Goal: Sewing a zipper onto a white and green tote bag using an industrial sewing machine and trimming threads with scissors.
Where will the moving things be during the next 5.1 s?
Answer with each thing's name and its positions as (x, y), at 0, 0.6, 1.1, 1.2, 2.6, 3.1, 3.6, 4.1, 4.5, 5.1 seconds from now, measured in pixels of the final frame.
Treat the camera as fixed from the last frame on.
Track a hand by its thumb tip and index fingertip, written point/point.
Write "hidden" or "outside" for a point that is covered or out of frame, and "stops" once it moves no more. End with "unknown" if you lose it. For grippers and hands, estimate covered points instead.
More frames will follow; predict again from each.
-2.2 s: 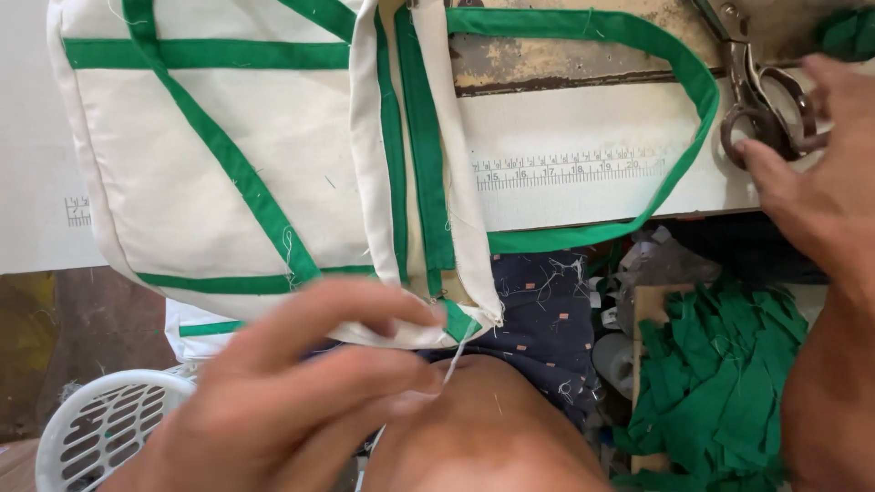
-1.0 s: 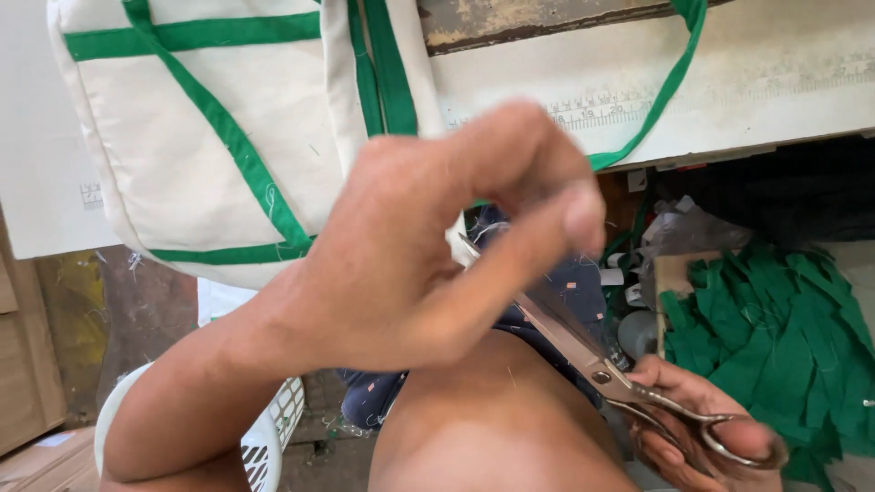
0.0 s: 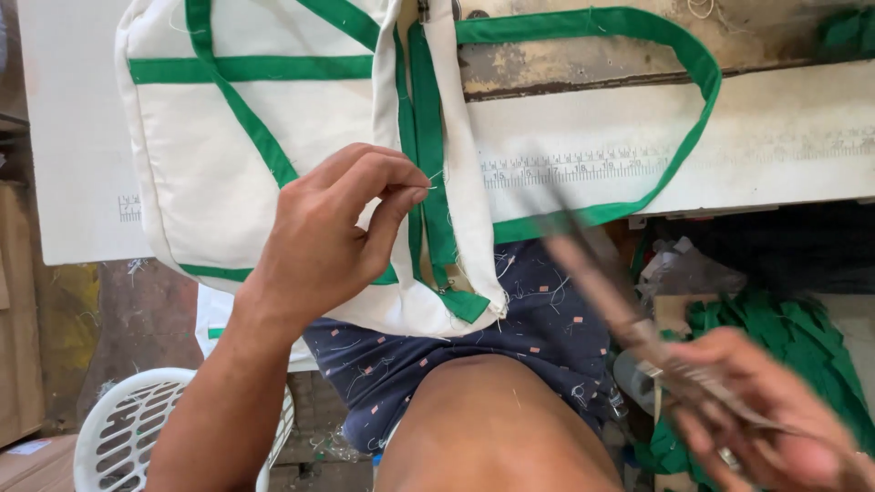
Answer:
white and green tote bag: (308, 144) (288, 121) (274, 124) (265, 120) (265, 98) (257, 116) (256, 116) (258, 112) (262, 109) (268, 127)
large metal scissors: (649, 348) (803, 222) (741, 62) (733, 56) (746, 57) stops
left hand: (412, 182)/(413, 188) (422, 169)/(404, 153) (430, 190)/(415, 158) (428, 172)/(420, 141) (424, 117)/(430, 56) (429, 122)/(429, 56) (429, 118)/(411, 68) (431, 126)/(427, 59) (438, 94)/(421, 55) (446, 115)/(426, 27)
right hand: (805, 443)/(674, 365) (782, 319)/(819, 249) (761, 141)/(753, 73) (724, 126)/(727, 100) (437, 230)/(484, 230) (457, 84)/outside (436, 167)/(430, 80) (455, 196)/(497, 184) (468, 251)/(504, 237) (486, 279)/(519, 303)

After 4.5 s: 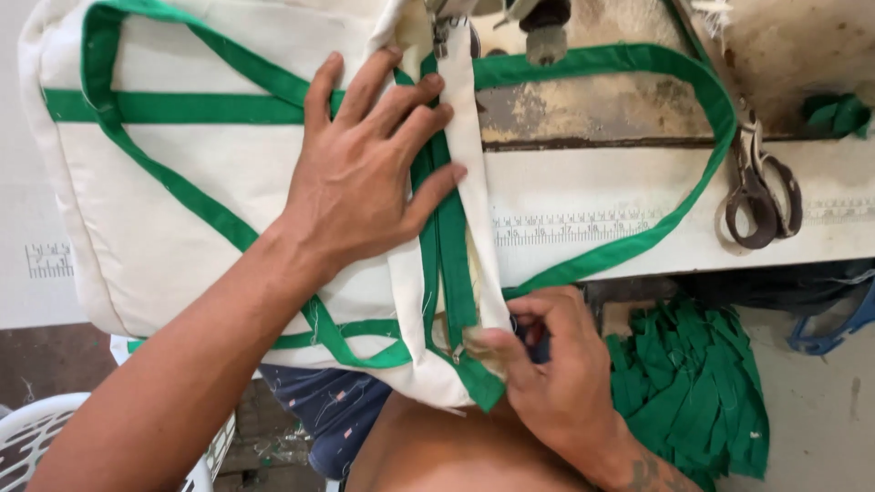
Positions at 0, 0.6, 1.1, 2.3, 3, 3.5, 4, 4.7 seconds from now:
white and green tote bag: (260, 184) (262, 200) (260, 196) (247, 173) (242, 144) (284, 197) (271, 204) (277, 207)
left hand: (466, 164)/(445, 114) (476, 191)/(456, 86) (462, 184)/(444, 116) (458, 197)/(443, 123) (448, 167)/(447, 89) (483, 429)/(457, 309) (382, 410)/(425, 310) (452, 436)/(459, 300)
right hand: (487, 331)/(519, 310) (492, 344)/(526, 371) (493, 374)/(464, 347) (460, 220)/(452, 119) (453, 191)/(448, 91) (486, 331)/(490, 341) (457, 345)/(462, 379) (474, 334)/(486, 351)

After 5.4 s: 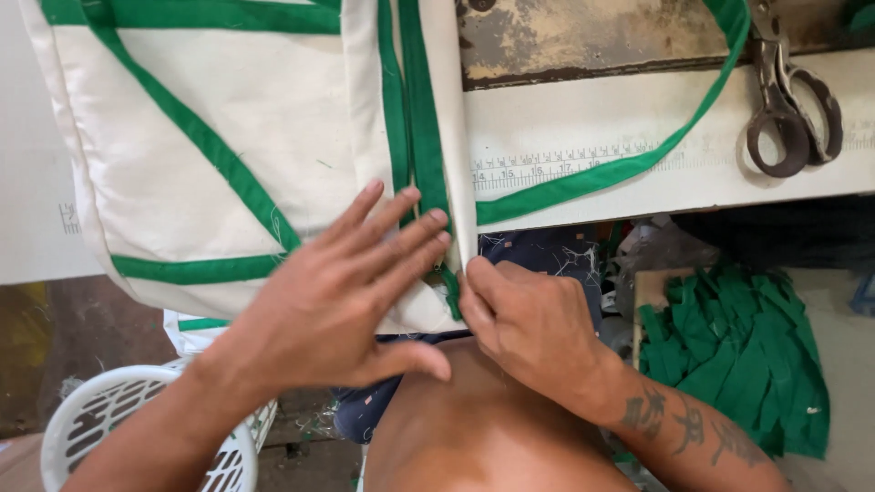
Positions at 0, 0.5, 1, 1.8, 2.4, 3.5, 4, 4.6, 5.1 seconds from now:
white and green tote bag: (267, 137) (263, 135) (258, 129) (240, 123) (232, 100) (232, 23) (280, 107) (232, 64) (240, 72)
left hand: (450, 377)/(457, 239) (432, 313)/(447, 224) (443, 198)/(442, 128) (435, 158)/(423, 77) (424, 146)/(432, 82) (364, 221)/(399, 162) (432, 306)/(426, 293) (382, 173)/(409, 120) (369, 167)/(405, 98)
right hand: (467, 290)/(486, 297) (463, 290)/(480, 297) (470, 256)/(507, 266) (439, 188)/(438, 67) (444, 165)/(431, 56) (430, 79)/outside (471, 201)/(526, 234) (416, 195)/(458, 208) (446, 179)/(485, 208)

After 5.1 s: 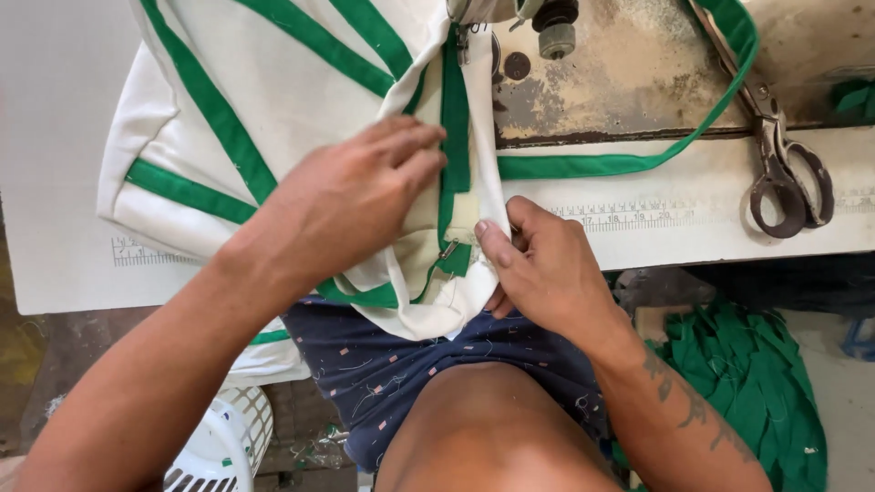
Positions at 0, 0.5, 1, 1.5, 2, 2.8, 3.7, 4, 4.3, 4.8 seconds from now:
white and green tote bag: (301, 130) (314, 129) (317, 131) (311, 132) (299, 140) (299, 138) (289, 109) (288, 68) (283, 53) (283, 141)
left hand: (407, 215)/(446, 155) (430, 193)/(463, 177) (446, 211)/(470, 174) (447, 233)/(485, 177) (434, 212)/(458, 171) (452, 202)/(464, 166) (449, 188)/(466, 134) (451, 153)/(465, 96) (450, 145)/(468, 79) (455, 299)/(475, 267)
right hand: (480, 229)/(516, 257) (475, 265)/(488, 268) (498, 272)/(487, 272) (462, 278)/(489, 280) (479, 209)/(484, 142) (475, 224)/(472, 160) (471, 196)/(465, 122) (473, 167)/(461, 91) (474, 143)/(456, 70) (478, 267)/(455, 231)

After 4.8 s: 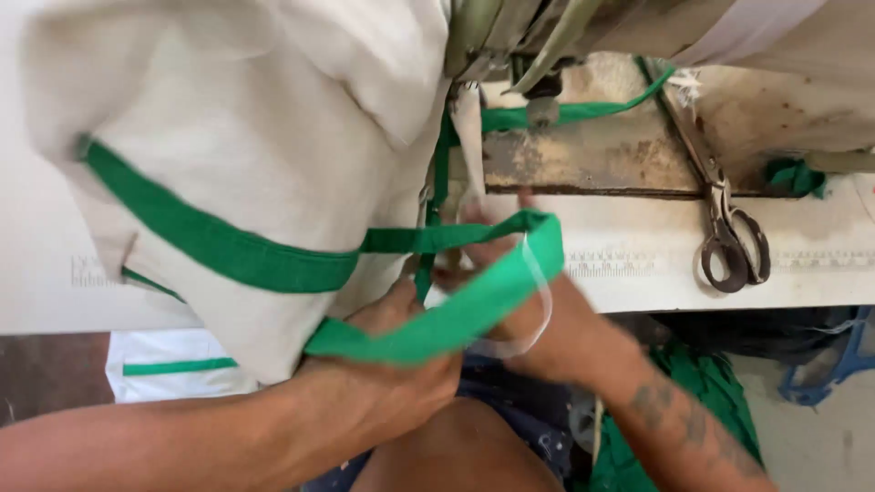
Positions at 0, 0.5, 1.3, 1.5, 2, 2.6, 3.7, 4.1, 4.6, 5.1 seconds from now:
white and green tote bag: (273, 178) (276, 155) (274, 121) (271, 115) (275, 122) (270, 138) (264, 138) (275, 122) (276, 83) (297, 128)
left hand: (434, 343)/(455, 311) (383, 351)/(388, 350) (438, 206)/(449, 192) (417, 211)/(430, 197) (415, 219)/(451, 189) (423, 181)/(455, 140) (436, 204)/(453, 147) (435, 192)/(451, 125) (422, 191)/(436, 153) (426, 284)/(446, 257)
right hand: (456, 310)/(436, 274) (539, 228)/(543, 207) (490, 227)/(501, 221) (478, 234)/(484, 227) (456, 247)/(454, 206) (451, 229)/(452, 169) (445, 232)/(447, 172) (446, 215)/(446, 154) (444, 192)/(443, 130) (514, 192)/(511, 149)

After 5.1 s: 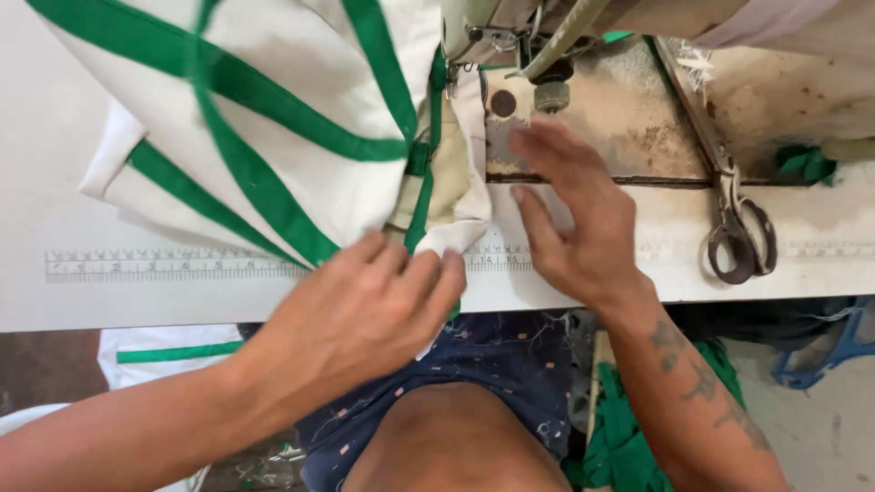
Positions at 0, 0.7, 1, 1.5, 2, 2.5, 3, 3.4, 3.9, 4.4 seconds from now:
white and green tote bag: (287, 116) (295, 44) (192, 108) (221, 11) (185, 45) (245, 85) (231, 85) (232, 100) (246, 99) (248, 102)
left hand: (428, 283)/(449, 255) (142, 59)/(267, 4) (278, 360)/(204, 324) (389, 160)/(398, 157) (336, 324)/(338, 296) (462, 341)/(436, 241) (427, 196)/(428, 186) (412, 203)/(452, 161) (431, 185)/(438, 148) (419, 195)/(449, 135)
right hand: (521, 186)/(518, 139) (431, 219)/(399, 213) (429, 260)/(418, 233) (431, 240)/(438, 189) (444, 255)/(428, 223) (520, 195)/(523, 176) (488, 196)/(503, 176) (447, 198)/(459, 176) (490, 158)/(481, 165) (454, 186)/(456, 117)

